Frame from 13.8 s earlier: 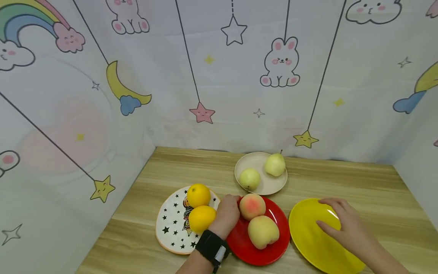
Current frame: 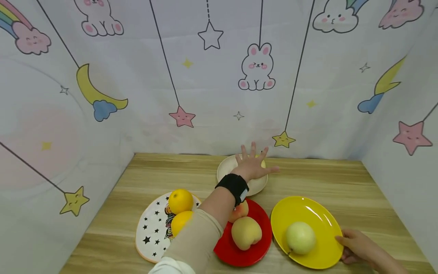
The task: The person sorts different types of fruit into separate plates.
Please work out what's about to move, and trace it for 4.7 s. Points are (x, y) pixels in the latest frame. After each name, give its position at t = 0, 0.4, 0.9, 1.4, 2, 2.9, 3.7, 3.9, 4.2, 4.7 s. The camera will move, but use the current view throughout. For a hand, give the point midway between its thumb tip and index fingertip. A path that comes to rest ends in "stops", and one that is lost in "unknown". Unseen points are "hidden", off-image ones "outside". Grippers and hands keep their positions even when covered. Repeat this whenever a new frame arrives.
yellow-green pear: (259, 164) (259, 164) (259, 165) (260, 171) (257, 179) (259, 172) (255, 166) (255, 167) stops
left hand: (269, 157) (268, 162) (267, 167) (264, 172) (260, 184) (260, 175) (259, 169) (259, 169) (260, 168) (261, 172)

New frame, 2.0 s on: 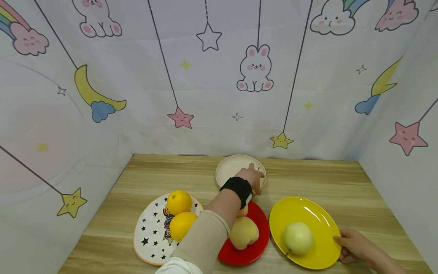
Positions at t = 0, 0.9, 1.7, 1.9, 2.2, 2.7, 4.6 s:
yellow-green pear: (256, 180) (257, 173) (254, 167) (253, 168) (254, 168) (255, 170) (289, 210)
left hand: (258, 184) (258, 176) (257, 169) (257, 169) (258, 168) (260, 172) (294, 211)

